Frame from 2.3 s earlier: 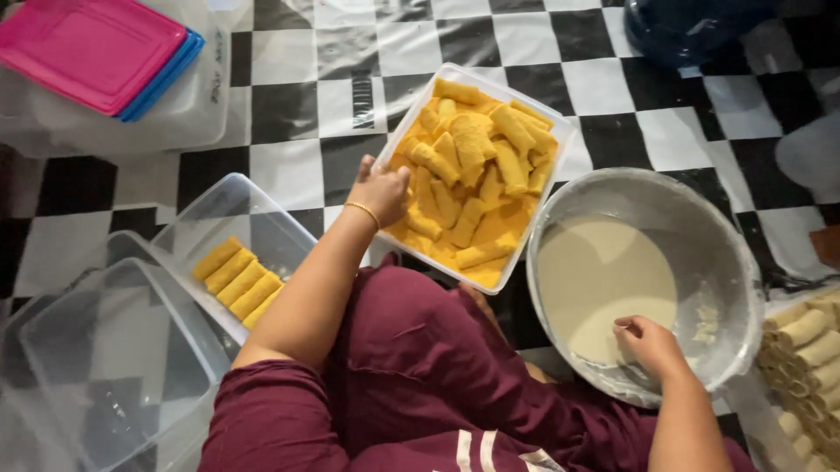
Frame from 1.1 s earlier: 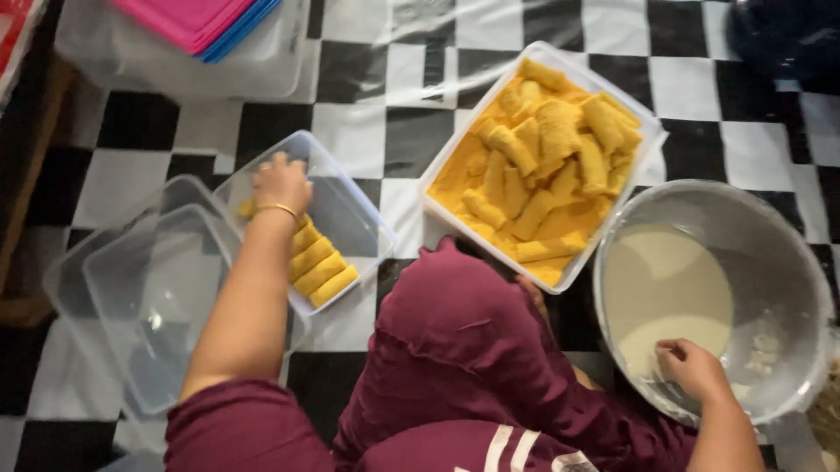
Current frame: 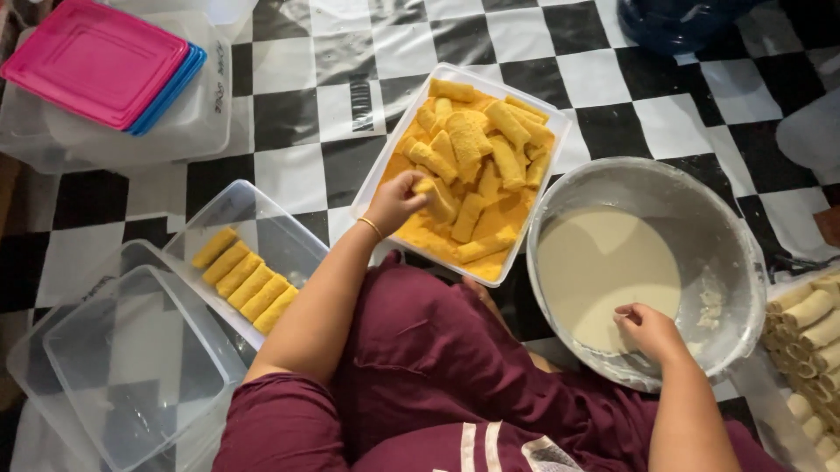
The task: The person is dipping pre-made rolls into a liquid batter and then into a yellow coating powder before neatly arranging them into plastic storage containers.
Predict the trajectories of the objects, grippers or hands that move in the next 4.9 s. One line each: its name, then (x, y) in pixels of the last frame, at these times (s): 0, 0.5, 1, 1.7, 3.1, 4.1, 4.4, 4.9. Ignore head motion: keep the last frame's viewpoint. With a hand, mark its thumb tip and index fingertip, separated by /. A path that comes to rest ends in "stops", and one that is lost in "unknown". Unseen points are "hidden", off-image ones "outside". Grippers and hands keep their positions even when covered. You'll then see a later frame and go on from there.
yellow breaded roll: (434, 198) (303, 253) (323, 273) hidden hidden (319, 280) stops
yellow breaded roll: (424, 189) (424, 189) (424, 189) (438, 201) (308, 268) stops
yellow breaded roll: (446, 199) (446, 199) (446, 199) (446, 199) (446, 199) (344, 184) (288, 247) (308, 246)
left hand: (428, 202)/(427, 178) (313, 244)/(311, 231) (330, 280)/(325, 266) (433, 209)/(426, 188) (391, 194)/(384, 194) (336, 184)/(314, 151) (299, 239)/(284, 229) (310, 250)/(309, 240)

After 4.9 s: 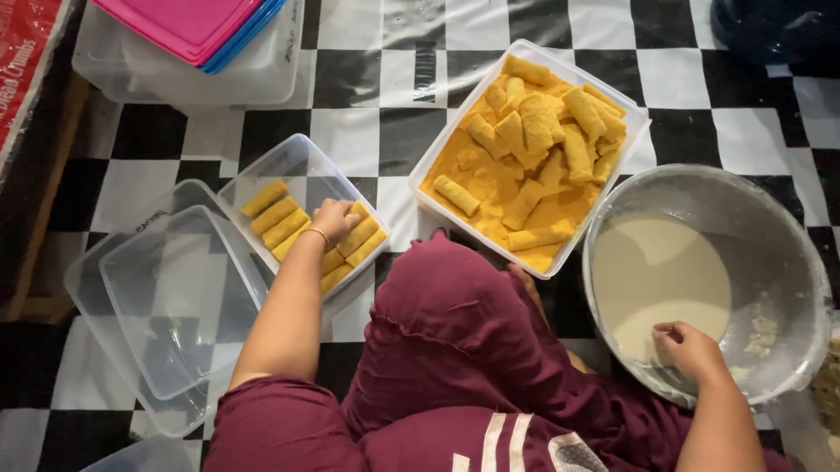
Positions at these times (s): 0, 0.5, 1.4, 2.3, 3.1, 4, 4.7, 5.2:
yellow breaded roll: (354, 214) (339, 225) stops
yellow breaded roll: (455, 195) (462, 197) (465, 164) (337, 207) (326, 212) stops
yellow breaded roll: (522, 205) (522, 205) (522, 205) (522, 205) (520, 200) (290, 181) (321, 188) (315, 200)
left hand: (356, 218)/(355, 208) (453, 177)/(447, 185) (455, 172)/(444, 124) (334, 208)/(341, 200) (523, 210)/(516, 188) (300, 173)/(286, 156) (323, 190)/(316, 183) (536, 238)/(528, 226)

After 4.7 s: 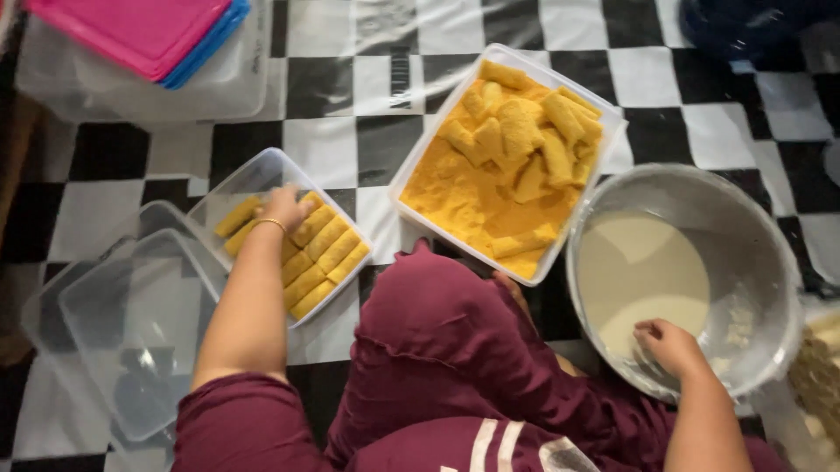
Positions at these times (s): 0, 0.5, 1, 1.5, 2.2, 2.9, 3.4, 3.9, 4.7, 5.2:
yellow breaded roll: (521, 243) (535, 235) (515, 242) (425, 194) (294, 195) (299, 202) stops
yellow breaded roll: (463, 142) (463, 142) (463, 142) (463, 142) (463, 142) (465, 148) (456, 153) (285, 170) (289, 179) (287, 187)
left hand: (309, 205)/(301, 197) (530, 243)/(521, 232) (504, 245)/(504, 229) (417, 200)/(431, 160) (290, 205)/(290, 194) (456, 125)/(459, 134) (453, 155)/(448, 142) (287, 182)/(281, 167) (294, 191)/(288, 174) (345, 168)/(346, 145)

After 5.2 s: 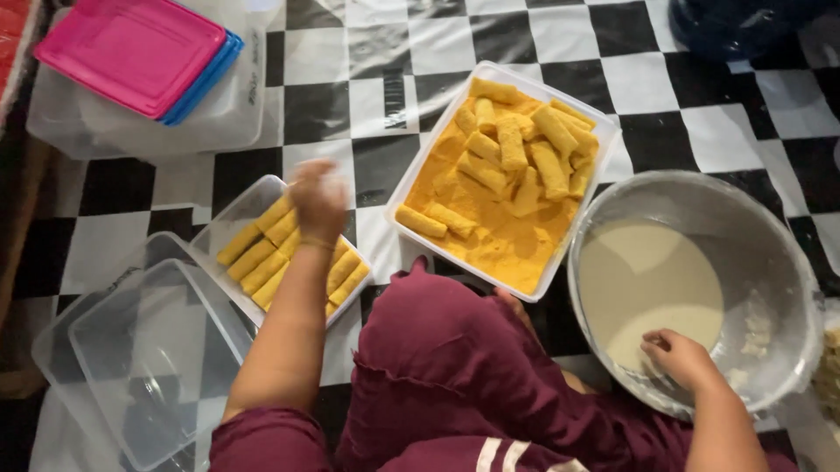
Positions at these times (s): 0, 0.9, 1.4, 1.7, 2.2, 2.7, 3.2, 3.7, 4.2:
yellow breaded roll: (421, 222) (446, 190) (317, 265) (314, 312) (308, 315) stops
yellow breaded roll: (451, 219) (451, 219) (451, 219) (451, 219) (451, 219) (451, 212) (311, 240) (305, 295) hidden
left hand: (334, 187)/(332, 165) (440, 184)/(449, 178) (321, 263)/(318, 256) (321, 311)/(316, 305) (416, 221)/(419, 217) (448, 222)/(453, 206) (315, 249)/(312, 231) (305, 300)/(305, 286) (389, 202)/(385, 187)

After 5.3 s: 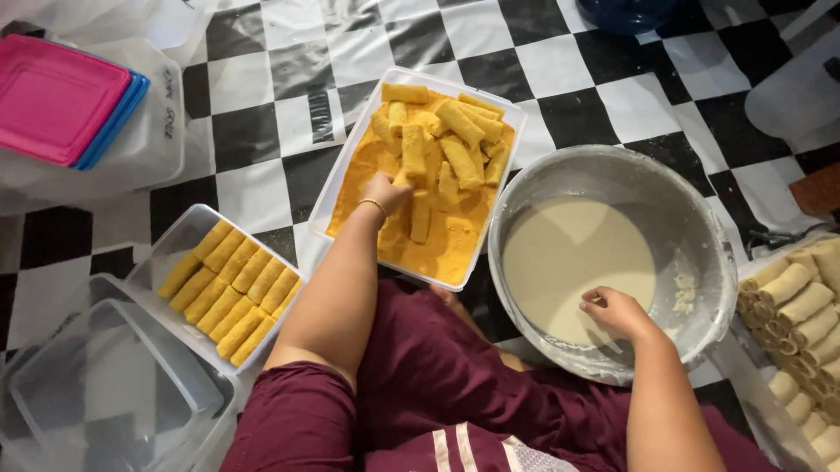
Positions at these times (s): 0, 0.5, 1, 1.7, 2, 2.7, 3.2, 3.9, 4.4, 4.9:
yellow breaded roll: (402, 181) (298, 195) (233, 303) (218, 315) stops
yellow breaded roll: (420, 216) (420, 216) (420, 216) (420, 216) (427, 211) (220, 248) (213, 292) (208, 305) stops
yellow breaded roll: (413, 151) (413, 151) (413, 151) (413, 151) (413, 151) (413, 151) (413, 151) (413, 151) (415, 169) (382, 173)
left hand: (412, 193)/(404, 193) (308, 209)/(312, 184) (231, 314)/(236, 304) (423, 211)/(406, 200) (430, 226)/(414, 209) (230, 258)/(236, 238) (213, 308)/(213, 285) (351, 185)/(342, 175) (424, 164)/(392, 162) (392, 174)/(377, 140)

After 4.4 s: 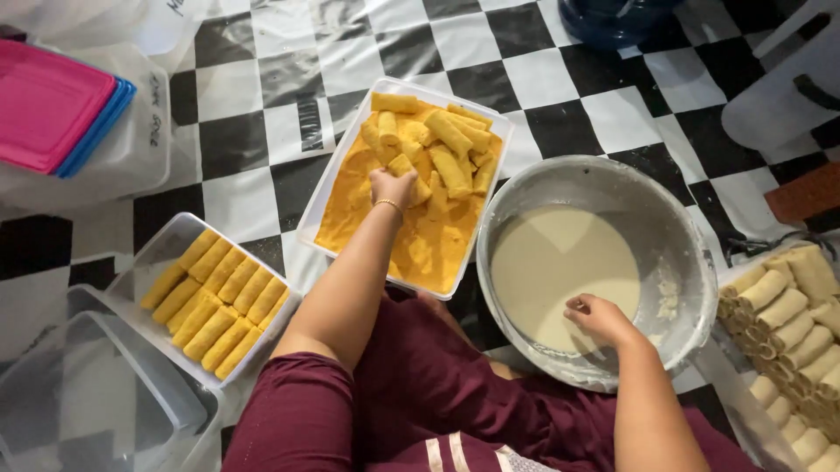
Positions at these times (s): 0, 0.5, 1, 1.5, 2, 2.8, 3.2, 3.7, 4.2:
yellow breaded roll: (409, 180) (383, 183) (188, 276) (198, 286) (179, 305) stops
yellow breaded roll: hidden hidden hidden hidden hidden (371, 187) (333, 166) (110, 272) (162, 288)
left hand: (418, 174)/(386, 171) (386, 185)/(371, 151) (186, 285)/(189, 264) (209, 284)/(207, 266) (373, 192)/(372, 185) (372, 206)/(359, 183) (339, 177)/(323, 154) (131, 266)/(127, 233) (171, 297)/(176, 274)
right hand: (569, 316)/(572, 308) (575, 321)/(578, 311) (581, 318)/(587, 313) (580, 317)/(584, 311) (579, 322)/(581, 314) (573, 318)/(577, 311) (571, 320)/(577, 312) (584, 323)/(593, 317) (582, 328)/(590, 322)

